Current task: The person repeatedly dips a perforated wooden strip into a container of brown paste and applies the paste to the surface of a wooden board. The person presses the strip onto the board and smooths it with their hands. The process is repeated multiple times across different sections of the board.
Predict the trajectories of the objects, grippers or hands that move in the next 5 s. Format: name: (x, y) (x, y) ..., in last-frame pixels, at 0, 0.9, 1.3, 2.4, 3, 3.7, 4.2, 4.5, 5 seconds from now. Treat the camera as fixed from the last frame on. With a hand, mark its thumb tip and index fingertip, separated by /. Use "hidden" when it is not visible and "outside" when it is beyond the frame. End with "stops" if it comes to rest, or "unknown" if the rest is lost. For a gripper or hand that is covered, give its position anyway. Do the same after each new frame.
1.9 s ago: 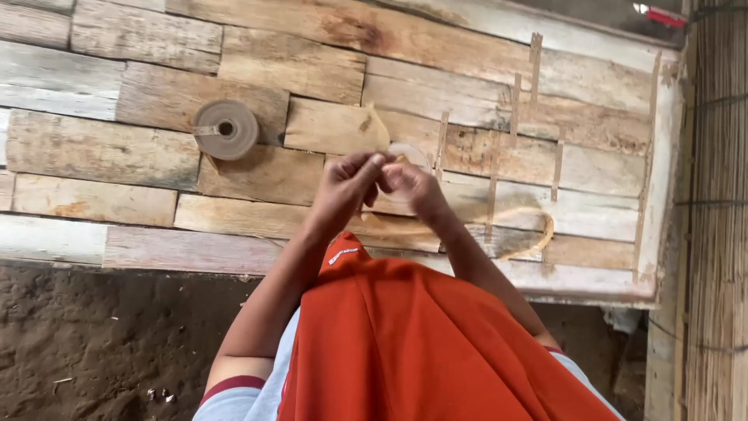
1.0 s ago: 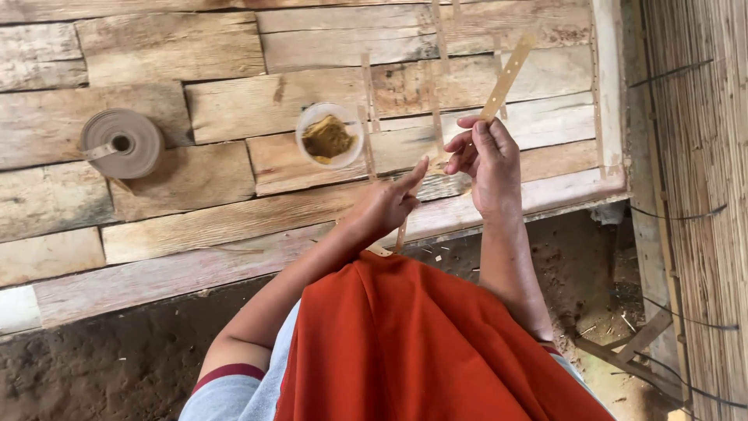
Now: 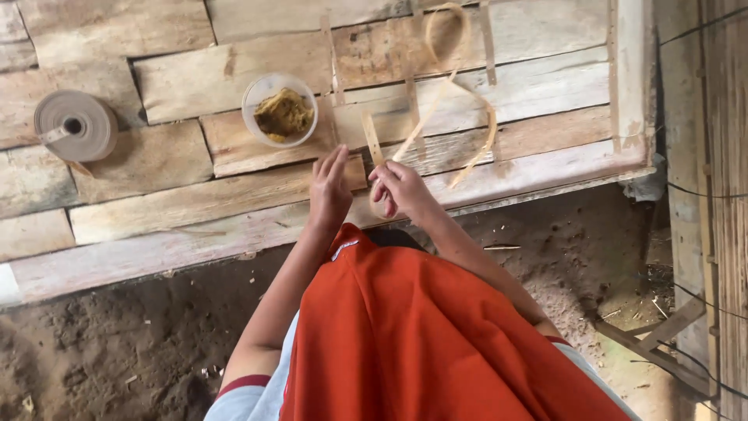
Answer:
perforated brown tape strip: (444, 88) (440, 83) (435, 90) (303, 114) (273, 108) (269, 117) (267, 114) (266, 116) (264, 132)
left hand: (336, 172)/(346, 148) (369, 186)/(380, 176) (344, 176)/(348, 145) (241, 67)/(236, 68) (335, 141)/(348, 130) (341, 175)/(357, 142) (351, 170)/(362, 143) (352, 173)/(362, 145) (353, 178)/(362, 145)
right hand: (377, 166)/(370, 177) (407, 168)/(412, 177) (365, 175)/(359, 181) (412, 162)/(401, 173) (364, 168)/(359, 179) (364, 180)/(357, 192) (362, 181)/(357, 192) (358, 186)/(358, 193) (369, 187)/(366, 196)

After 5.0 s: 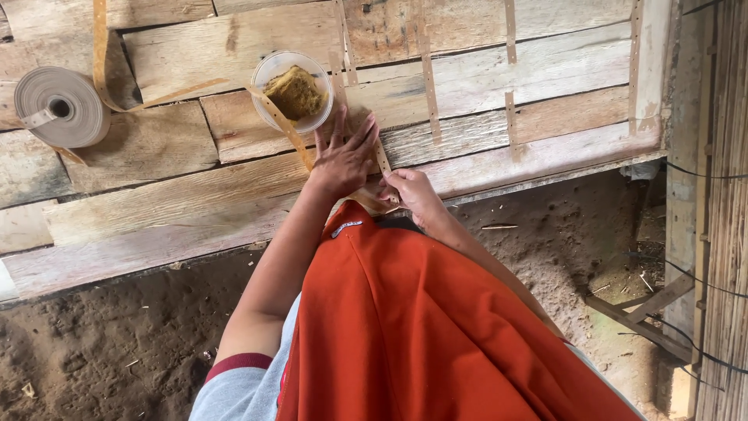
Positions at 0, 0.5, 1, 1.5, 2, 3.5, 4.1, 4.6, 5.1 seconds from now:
perforated brown tape strip: (275, 113) (271, 114) (268, 116) (271, 114) (271, 112) (226, 111) (223, 129) (224, 126) (223, 145)
left hand: (369, 163)/(378, 128) (371, 161)/(379, 126) (377, 159)/(379, 126) (389, 168)/(380, 124) (389, 172)/(379, 125) (368, 157)/(381, 127) (384, 189)/(362, 121) stops
right hand: (386, 173)/(382, 182) (380, 174)/(379, 185) (377, 176)/(380, 190) (379, 180)/(379, 187) (389, 189)/(397, 184) (359, 190)/(356, 191) (375, 150)/(403, 135) (373, 134)/(403, 125) (373, 108)/(404, 99)

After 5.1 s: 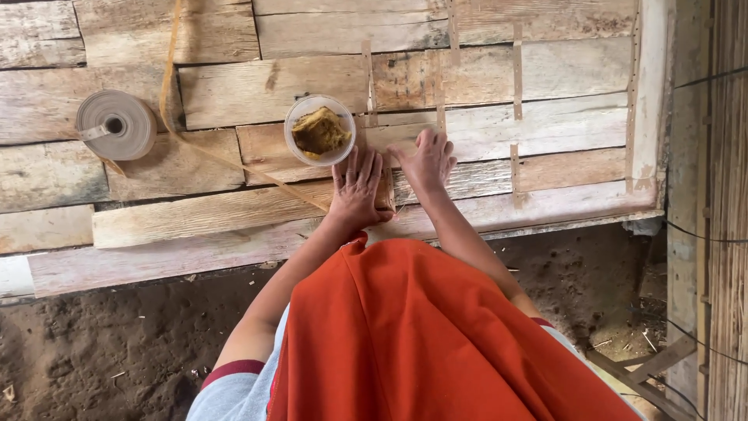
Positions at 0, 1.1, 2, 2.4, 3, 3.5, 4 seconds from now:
perforated brown tape strip: (251, 171) (259, 177) (263, 175) (278, 183) (273, 183) (267, 177) (276, 176)
left hand: (390, 219)/(379, 158) (399, 186)/(385, 160) (437, 170)/(443, 141) (402, 156)/(419, 138) (390, 173)/(406, 156) (438, 171)/(442, 143) (427, 131)/(437, 102)
right hand: (389, 149)/(418, 145) (401, 225)/(415, 208) (418, 216)/(424, 205) (436, 206)/(440, 191) (421, 207)/(419, 198) (422, 221)/(426, 213) (423, 224)/(425, 214)

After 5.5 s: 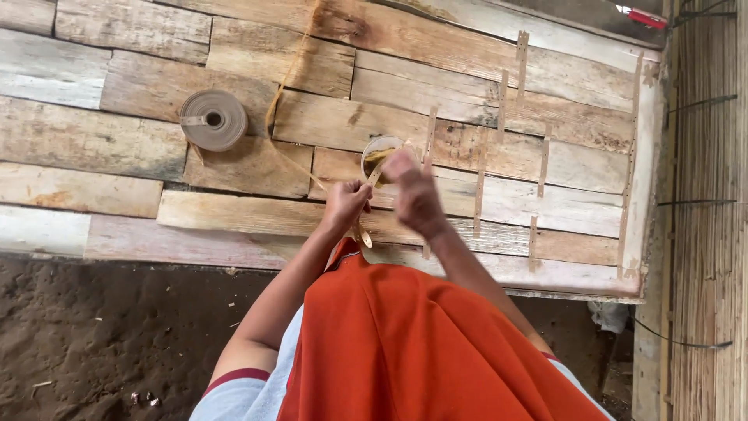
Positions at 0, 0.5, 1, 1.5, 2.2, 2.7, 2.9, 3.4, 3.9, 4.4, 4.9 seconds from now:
perforated brown tape strip: (304, 172) (300, 166) (304, 175) (323, 199) (322, 201) (323, 197) (321, 195) (314, 196) stops
left hand: (372, 189)/(373, 200) (371, 182)/(371, 195) (394, 192)/(402, 196) (422, 248)/(422, 244) (400, 230)/(418, 211) (411, 230)/(426, 210) (410, 229)/(426, 211) (413, 225)/(419, 210) (413, 226)/(418, 210) (414, 226)/(419, 210) (412, 226)/(422, 203)
right hand: (405, 185)/(382, 163) (388, 199)/(369, 167) (409, 175)/(397, 174) (437, 213)/(438, 211) (414, 232)/(415, 235) (415, 233)/(415, 236) (415, 231)/(414, 236) (407, 236)/(406, 242) (404, 236)/(407, 242) (410, 238)/(409, 241) (426, 235)/(430, 237)

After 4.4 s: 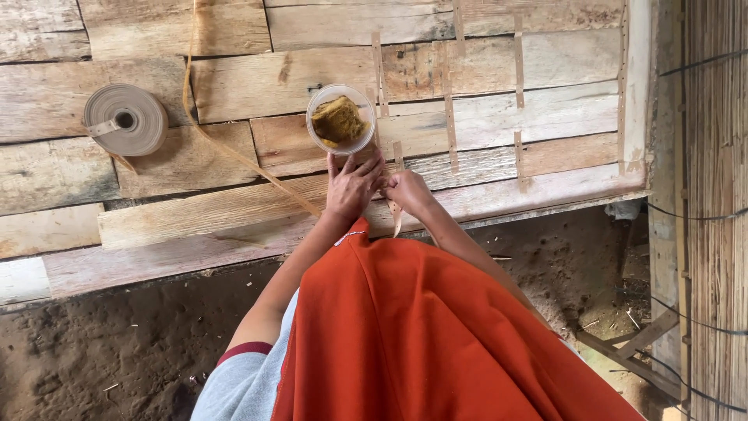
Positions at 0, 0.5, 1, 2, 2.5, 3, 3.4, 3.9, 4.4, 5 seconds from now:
perforated brown tape strip: (263, 173) (264, 174) (263, 175) (271, 165) (279, 164) (285, 166) (309, 188) (276, 208) (237, 178) (240, 192)
left hand: (383, 180)/(385, 161) (382, 181)/(385, 153) (379, 186)/(375, 145) (405, 159)/(427, 133) (426, 139)/(432, 112) (422, 145)/(432, 118) (429, 174)/(430, 159) (313, 178)/(324, 186) (274, 157)/(286, 171) (306, 137)/(319, 133)
right hand: (384, 192)/(384, 195) (396, 188)/(401, 189) (372, 168)/(401, 154) (431, 158)/(437, 156) (435, 159)/(437, 160) (429, 166)/(431, 161) (434, 145)/(436, 131) (403, 109)/(386, 78) (396, 117)/(377, 57) (343, 122)/(346, 107)

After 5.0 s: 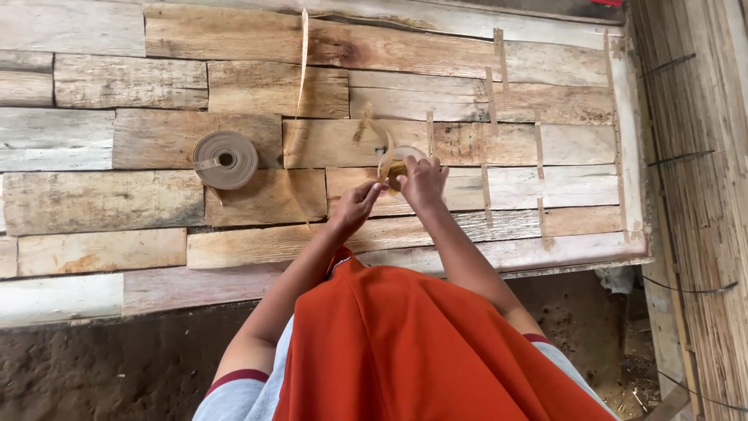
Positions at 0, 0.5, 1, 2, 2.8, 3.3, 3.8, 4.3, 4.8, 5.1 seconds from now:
perforated brown tape strip: (316, 228) (315, 226) (321, 217) (327, 194) (330, 232) (309, 186) (332, 229) (360, 177) (365, 139) (362, 131)
clear plastic tub of brown paste: (403, 171) (403, 171) (403, 171) (408, 171) (431, 168) stops
left hand: (382, 185)/(389, 184) (385, 183)/(391, 184) (393, 181)/(401, 186) (397, 168)/(401, 185) (406, 194)/(411, 194) (255, 217)/(246, 198) (340, 130)/(342, 126) (321, 74)/(330, 71) (341, 60)/(351, 60) (339, 62)/(338, 49)
right hand: (401, 178)/(405, 167) (407, 177)/(413, 179) (403, 154)/(413, 145) (405, 205)/(389, 179) (407, 159)/(406, 141) (438, 137)/(437, 117) (362, 181)/(367, 166) (366, 174)/(361, 157) (351, 112)/(347, 115) (349, 112)/(342, 117)

